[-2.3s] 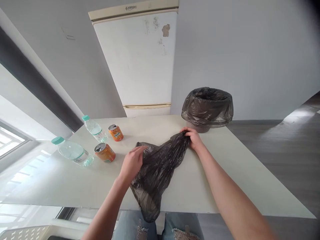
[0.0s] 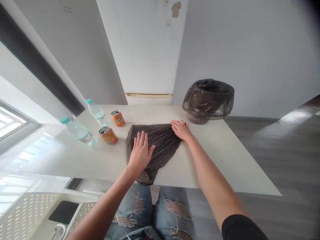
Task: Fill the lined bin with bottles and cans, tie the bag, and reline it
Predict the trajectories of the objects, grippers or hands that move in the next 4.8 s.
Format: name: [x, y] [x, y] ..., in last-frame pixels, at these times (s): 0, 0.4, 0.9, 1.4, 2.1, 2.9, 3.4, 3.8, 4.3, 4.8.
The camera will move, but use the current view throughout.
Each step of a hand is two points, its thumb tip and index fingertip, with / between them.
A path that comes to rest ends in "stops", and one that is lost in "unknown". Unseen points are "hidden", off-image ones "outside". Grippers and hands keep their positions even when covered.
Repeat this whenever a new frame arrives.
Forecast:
loose black plastic trash bag: [155, 145] [148, 143] [148, 142] [152, 146] [150, 146] [151, 150] [156, 156] [166, 163] [170, 160] [173, 153]
left hand: [155, 141]/[149, 129] [175, 127]/[172, 119] [171, 126]/[167, 119] [145, 129]/[140, 122] [147, 168]/[145, 161] [117, 173]/[122, 171] [115, 176]/[120, 174] [126, 180]/[134, 170] [167, 159]/[166, 143] [156, 148]/[154, 135]
right hand: [174, 121]/[170, 118] [174, 123]/[170, 118] [173, 123]/[170, 118] [173, 122]/[170, 117] [178, 118]/[176, 118] [196, 162]/[189, 154] [206, 157]/[201, 157] [227, 185]/[221, 166] [218, 142]/[217, 147] unknown

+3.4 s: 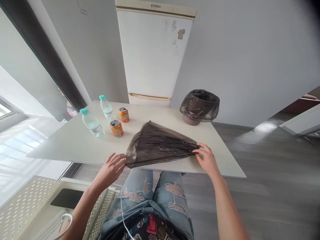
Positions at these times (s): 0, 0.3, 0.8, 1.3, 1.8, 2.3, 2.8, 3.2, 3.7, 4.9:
loose black plastic trash bag: [158, 145] [166, 151] [169, 149] [171, 144] [166, 145] [169, 147] [167, 145] [166, 144] [166, 153] [170, 140]
left hand: [123, 160]/[127, 159] [132, 163]/[140, 156] [166, 149]/[166, 136] [158, 140]/[156, 129] [149, 137]/[150, 131] [170, 134]/[170, 126] [170, 139]/[168, 129] [152, 159]/[154, 149] [146, 166]/[152, 168] [170, 132]/[173, 127]
right hand: [197, 148]/[193, 148] [210, 167]/[208, 153] [206, 136]/[205, 140] unknown

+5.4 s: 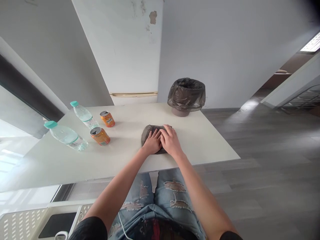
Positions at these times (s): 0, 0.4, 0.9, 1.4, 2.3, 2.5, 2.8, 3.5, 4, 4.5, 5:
loose black plastic trash bag: [158, 139] [159, 139] [159, 140] [159, 140] [160, 140] [158, 139] [155, 139] [152, 148] [155, 154] [154, 148] [153, 146]
left hand: [163, 137]/[164, 128] [164, 137]/[163, 127] [165, 137]/[163, 128] [169, 142]/[169, 132] [149, 145]/[150, 143] [147, 148]/[149, 144] [137, 142]/[142, 138] [145, 168]/[148, 156] [136, 164]/[145, 157] [138, 150]/[136, 156] [138, 143]/[137, 137]
right hand: [164, 130]/[162, 125] [165, 133]/[165, 126] [168, 133]/[168, 126] [169, 133]/[168, 126] [177, 130]/[174, 131] [174, 132]/[172, 133] [165, 145]/[160, 146] [170, 165]/[163, 148] [173, 163]/[163, 153] [167, 150]/[165, 151] [166, 140]/[168, 135]

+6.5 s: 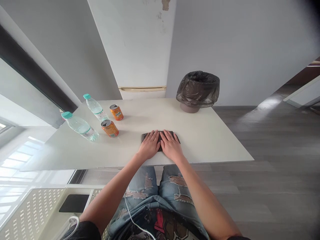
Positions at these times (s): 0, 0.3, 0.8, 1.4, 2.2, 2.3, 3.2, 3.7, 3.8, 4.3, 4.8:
loose black plastic trash bag: [160, 141] [160, 141] [160, 141] [163, 141] [162, 142] [162, 143] [162, 143] [161, 148] [161, 146] [160, 144] [159, 148]
left hand: [160, 137]/[160, 128] [160, 138]/[160, 128] [160, 138]/[161, 128] [160, 138]/[161, 128] [160, 130]/[161, 126] [161, 132]/[161, 128] [150, 142]/[155, 131] [152, 148]/[154, 147] [156, 143]/[157, 140] [154, 140]/[154, 130] [158, 143]/[160, 134]
right hand: [162, 136]/[161, 128] [162, 136]/[161, 128] [163, 135]/[162, 127] [175, 133]/[175, 125] [184, 133]/[180, 130] [179, 139]/[175, 137] [169, 143]/[169, 143] [172, 148]/[165, 148] [170, 144]/[166, 144] [168, 139]/[171, 127] [159, 142]/[158, 133]

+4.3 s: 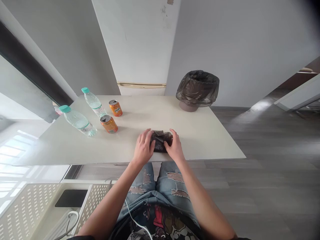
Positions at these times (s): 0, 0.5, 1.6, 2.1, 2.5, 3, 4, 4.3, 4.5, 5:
loose black plastic trash bag: [159, 141] [158, 144] [159, 143] [159, 143] [158, 143] [159, 143] [173, 135] [213, 138] [218, 141] [220, 142]
left hand: [154, 136]/[154, 127] [157, 140]/[159, 131] [158, 140]/[159, 130] [158, 140]/[159, 131] [158, 141]/[159, 131] [157, 139]/[158, 127] [145, 129]/[148, 128] [147, 129]/[150, 130] [147, 130]/[150, 130] [157, 137]/[154, 143]
right hand: [167, 136]/[171, 125] [158, 139]/[157, 130] [160, 140]/[159, 130] [161, 140]/[160, 130] [161, 140]/[160, 130] [162, 139]/[162, 126] [167, 137]/[165, 129] [205, 133]/[206, 127] [210, 132]/[215, 128] [206, 133]/[209, 128]

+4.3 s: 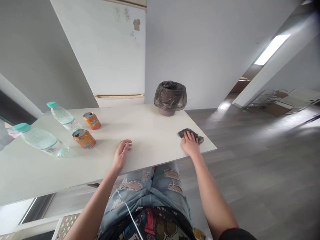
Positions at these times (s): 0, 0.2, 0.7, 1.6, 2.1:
small bin with black liner: [170, 98] [170, 98] [170, 98] [169, 99] [154, 109]
left hand: [128, 139]/[132, 138] [129, 139]/[132, 139] [139, 144]/[137, 151] [140, 148]/[138, 155] [140, 148]/[138, 155]
right hand: [184, 133]/[184, 128] [188, 132]/[191, 128] [184, 133]/[186, 128] [166, 92]/[171, 83] [152, 101]/[152, 98]

